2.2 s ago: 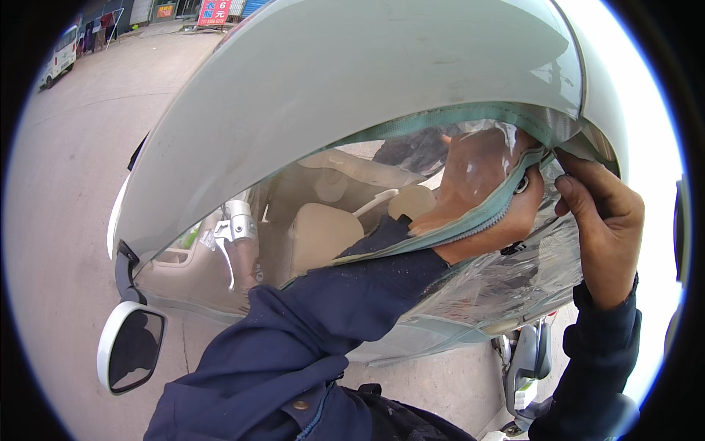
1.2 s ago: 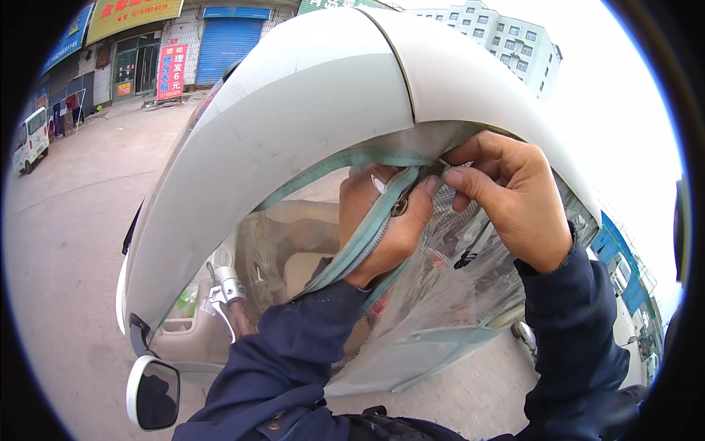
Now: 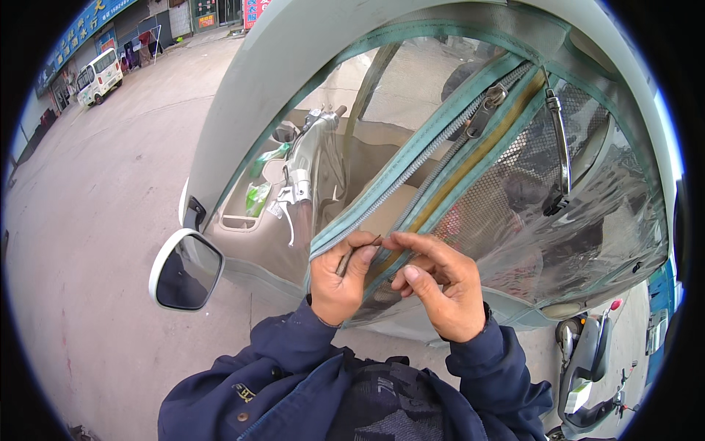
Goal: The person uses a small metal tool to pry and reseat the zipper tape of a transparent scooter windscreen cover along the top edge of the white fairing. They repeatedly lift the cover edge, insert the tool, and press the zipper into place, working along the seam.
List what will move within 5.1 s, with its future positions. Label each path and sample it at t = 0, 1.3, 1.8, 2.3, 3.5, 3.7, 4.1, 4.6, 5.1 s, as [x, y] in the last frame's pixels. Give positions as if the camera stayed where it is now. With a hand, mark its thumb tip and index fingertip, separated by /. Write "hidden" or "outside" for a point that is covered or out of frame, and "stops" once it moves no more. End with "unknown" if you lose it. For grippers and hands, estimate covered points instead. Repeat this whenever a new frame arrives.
metal sewing awl: [556, 127] [556, 127] [556, 127] [556, 127] [556, 127] [556, 127] [528, 114] [579, 103] [588, 113]
transparent scooter cover with teal zipper: [452, 182] [452, 182] [452, 182] [452, 182] [452, 182] [452, 182] [465, 171] [497, 153] [496, 158]
black thread: [377, 238] [402, 308] [401, 302] [385, 294] [421, 307] [434, 240] hidden hidden hidden
flat black thread spool: [345, 262] [336, 296] [330, 315] [363, 328] [390, 332] [364, 243] hidden hidden hidden
left hand: [370, 248]/[373, 241] [333, 259]/[342, 252] [334, 276]/[345, 276] [380, 296]/[385, 295] [405, 301]/[401, 306] [387, 228]/[384, 232] [422, 148]/[427, 146] [503, 68]/[510, 54] [497, 74]/[500, 52]
right hand: [411, 270]/[400, 235] [451, 326]/[439, 333] [460, 314]/[454, 319] [387, 323]/[386, 304] [422, 307]/[420, 307] [480, 264]/[480, 253] [525, 146]/[541, 112] [568, 101]/[557, 90] [559, 88]/[553, 78]

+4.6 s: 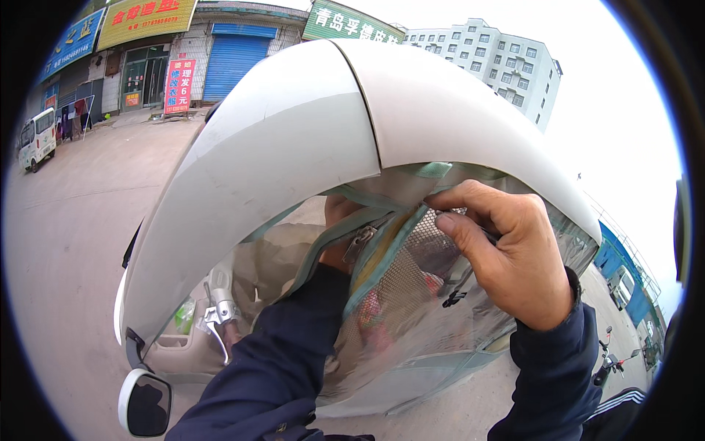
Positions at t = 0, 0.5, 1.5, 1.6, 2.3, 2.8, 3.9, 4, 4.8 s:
metal sewing awl: [463, 215] [475, 217] hidden hidden hidden hidden [433, 254] [435, 256] [449, 253]
transparent scooter cover with teal zipper: [391, 270] [390, 274] [385, 281] [384, 281] [391, 294] [391, 296] [399, 300] [394, 303] [396, 306]
left hand: [391, 185]/[398, 165] [385, 196]/[387, 169] [389, 199]/[390, 173] [389, 199]/[390, 174] [357, 257]/[386, 213] [378, 279]/[392, 224] [415, 206]/[411, 204] [418, 209]/[416, 204] [414, 210]/[419, 207]
right hand: [450, 220]/[440, 209] [442, 207]/[437, 194] [418, 195]/[444, 206] [418, 194]/[446, 207] [413, 201]/[462, 220] [405, 204]/[447, 213] [449, 270]/[426, 224] [445, 273]/[441, 218] [447, 270]/[442, 253]

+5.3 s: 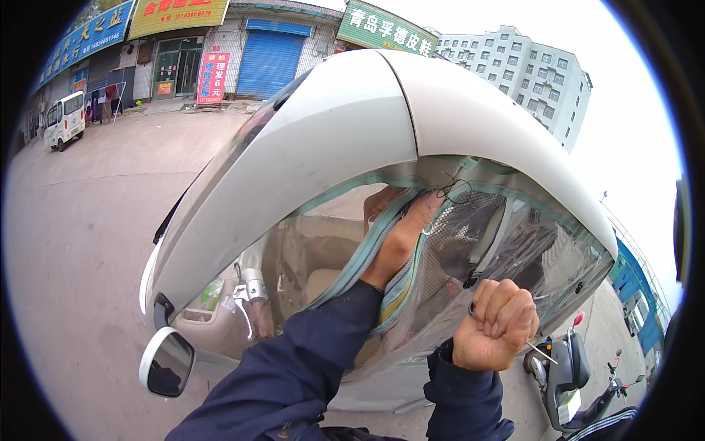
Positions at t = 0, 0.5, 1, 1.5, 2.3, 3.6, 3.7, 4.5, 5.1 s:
metal sewing awl: [531, 346] [506, 255] [499, 243] [498, 244] [501, 246] [481, 250] [482, 245] [462, 237] [460, 229]
black thread: [455, 194] [449, 240] [438, 241] [436, 248] [447, 231] [434, 235] stops
left hand: [441, 195]/[441, 205] [437, 208]/[438, 197] [428, 199]/[428, 198] [423, 218]/[428, 197] [388, 206]/[412, 199] [383, 276]/[426, 241] [388, 276]/[427, 236] [415, 207]/[421, 204] [420, 195]/[423, 186]
right hand: [522, 303]/[493, 324] [468, 229]/[465, 226] [457, 222]/[457, 221] [461, 222]/[459, 223] [463, 226]/[462, 237] [473, 252]/[476, 222] [480, 256]/[477, 227] [463, 249]/[456, 208] [464, 241]/[453, 202]

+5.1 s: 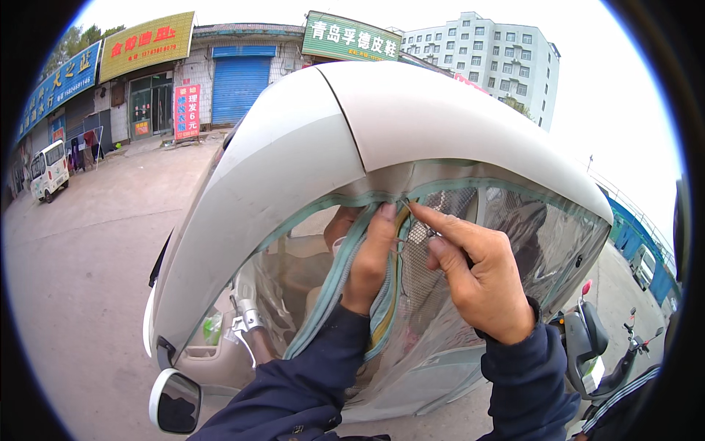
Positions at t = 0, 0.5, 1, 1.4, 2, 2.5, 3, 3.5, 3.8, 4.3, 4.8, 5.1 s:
metal sewing awl: [433, 235] [440, 238] [440, 231] [440, 228] [437, 229] [441, 210] [431, 203] [432, 201] [432, 204] [441, 198] [435, 200] [434, 200]
transparent scooter cover with teal zipper: [398, 287] [399, 283] [398, 281] [404, 281] [399, 278] [402, 274] [400, 270] [400, 272] [401, 274] [409, 281] [404, 274] [402, 274]
left hand: [387, 207]/[390, 195] [390, 209]/[394, 196] [392, 207]/[393, 194] [391, 204]/[391, 191] [391, 206]/[390, 196] [394, 204]/[388, 199] [394, 200]/[389, 199] [393, 200]/[386, 193] [392, 200]/[387, 194] [409, 199]/[404, 190] [400, 199]/[395, 192] [400, 203]/[395, 200]
right hand: [439, 247]/[421, 208] [446, 245]/[426, 209] [446, 241]/[427, 209] [450, 238]/[426, 205] [448, 233]/[419, 198] [449, 214]/[425, 196] [443, 209]/[417, 193] [444, 205]/[418, 198] [441, 208]/[417, 195] [443, 198]/[422, 179] [439, 201]/[420, 180] [441, 205]/[418, 186]

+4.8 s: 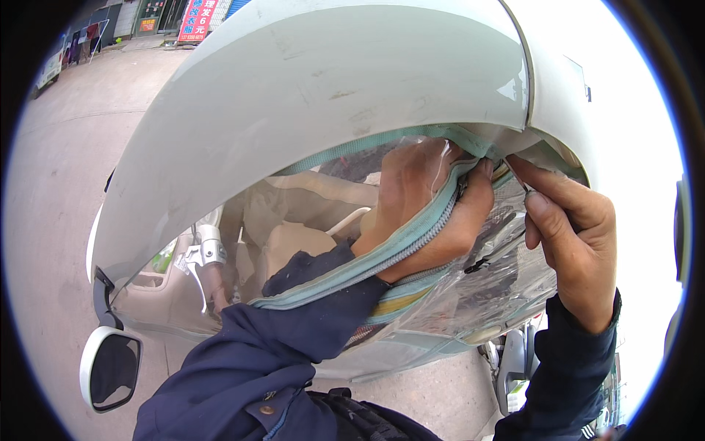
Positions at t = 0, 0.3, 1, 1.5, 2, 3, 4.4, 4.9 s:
transparent scooter cover with teal zipper: [457, 265] [452, 263] [452, 268] [448, 269] [441, 262] [443, 274] [441, 281] [440, 275]
left hand: [485, 170]/[481, 159] [479, 175]/[473, 167] [493, 167]/[486, 151] [485, 160]/[481, 149] [486, 158]/[483, 150] [483, 166]/[480, 160] [486, 214]/[489, 180] [487, 215]/[491, 180]
right hand: [534, 196]/[514, 159] [528, 200]/[509, 165] [537, 213]/[515, 175] [527, 199]/[504, 165] [524, 195]/[506, 157] [533, 195]/[511, 164] [528, 197]/[515, 175] [522, 204]/[507, 188]

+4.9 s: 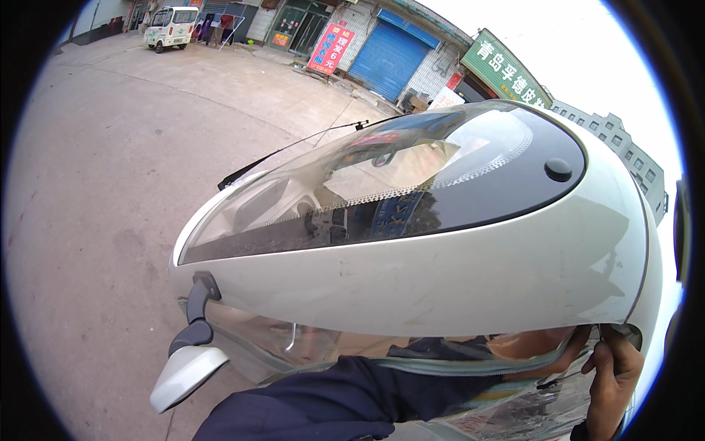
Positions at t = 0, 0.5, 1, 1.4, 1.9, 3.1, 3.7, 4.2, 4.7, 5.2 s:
transparent scooter cover with teal zipper: [523, 386] [518, 390] [534, 371] [529, 373] [527, 371] [530, 371] [531, 369] [525, 367] [527, 365] [533, 365]
left hand: [569, 346]/[582, 318] [569, 350]/[583, 322] [562, 328]/[571, 285] [538, 315]/[544, 297] [523, 285]/[524, 293] [542, 294]/[550, 293] [563, 293]/[571, 283] [559, 299]/[567, 281] [564, 289]/[574, 270] [557, 282]/[570, 259]
right hand: [599, 346]/[594, 332] [601, 340]/[601, 328] [597, 342]/[599, 325] [596, 344]/[597, 328] [595, 341]/[597, 325] [601, 339]/[601, 322] [599, 337]/[597, 326] [604, 331]/[602, 319] [604, 330]/[600, 317] [592, 315]/[592, 310]

